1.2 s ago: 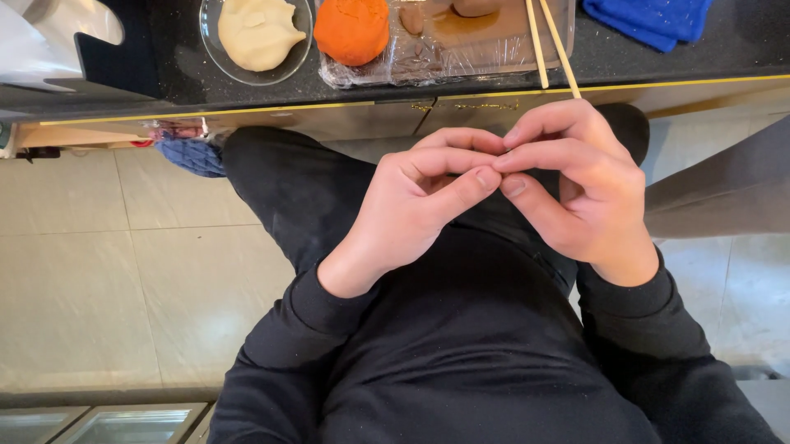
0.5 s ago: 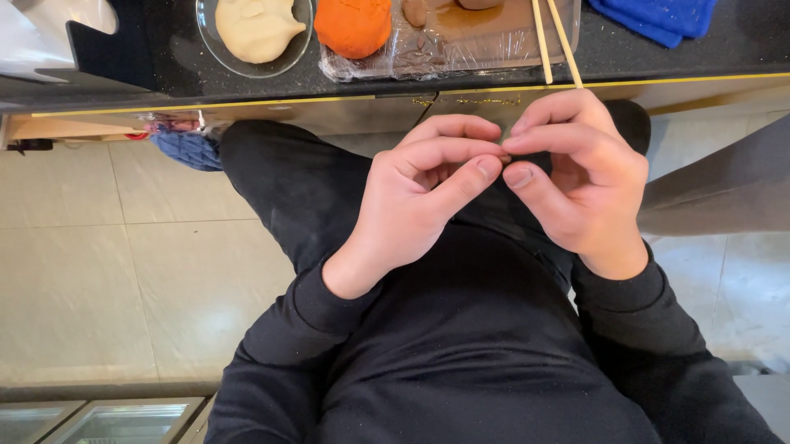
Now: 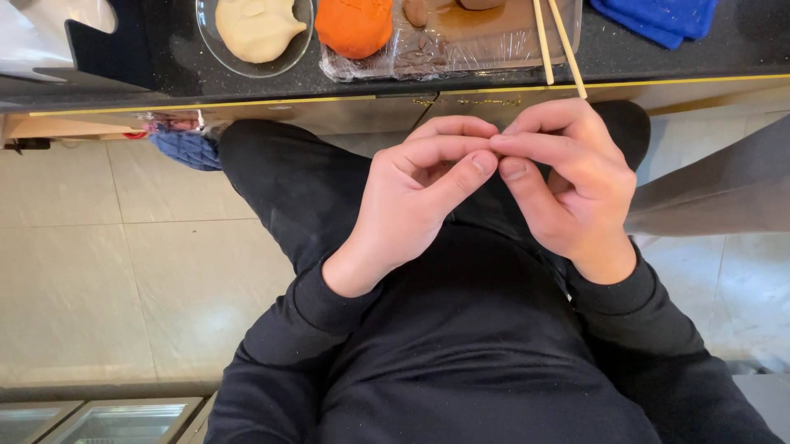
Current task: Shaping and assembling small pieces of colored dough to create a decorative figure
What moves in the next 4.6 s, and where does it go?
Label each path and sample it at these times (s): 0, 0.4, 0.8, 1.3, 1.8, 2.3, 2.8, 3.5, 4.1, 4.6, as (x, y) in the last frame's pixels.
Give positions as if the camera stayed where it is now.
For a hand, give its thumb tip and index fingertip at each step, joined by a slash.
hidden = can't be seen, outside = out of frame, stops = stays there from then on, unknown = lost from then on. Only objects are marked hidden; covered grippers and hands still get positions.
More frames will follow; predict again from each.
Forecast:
left hand: (488, 163)/(498, 151) (488, 160)/(500, 155) (490, 158)/(503, 152) (489, 158)/(497, 155) (487, 156)/(497, 147) (477, 154)/(487, 156) (396, 127)/(411, 129) (383, 122)/(395, 114) (432, 138)/(443, 130) (438, 143)/(462, 134)
right hand: (507, 150)/(496, 140) (500, 150)/(503, 145) (502, 152)/(508, 146) (505, 152)/(503, 146) (505, 143)/(509, 137) (492, 153)/(495, 141) (441, 47)/(438, 50) (434, 46)/(422, 21) (445, 131)/(436, 127) (469, 127)/(464, 134)

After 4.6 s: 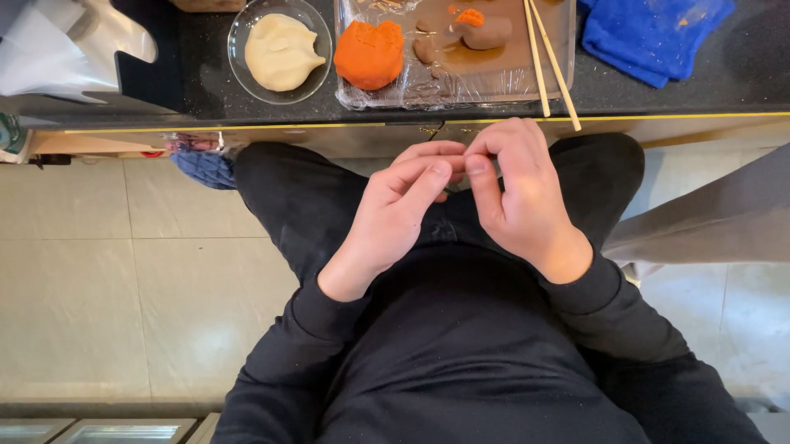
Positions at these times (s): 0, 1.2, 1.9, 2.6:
small brown dough piece: hidden (458, 158) (467, 172) (459, 162)
left hand: (444, 164)/(466, 158) (444, 160)/(464, 156) (459, 177)/(469, 163) (449, 166)/(459, 154)
right hand: (473, 150)/(467, 157) (480, 170)/(473, 152) (468, 169)/(477, 152) (461, 162)/(470, 147)

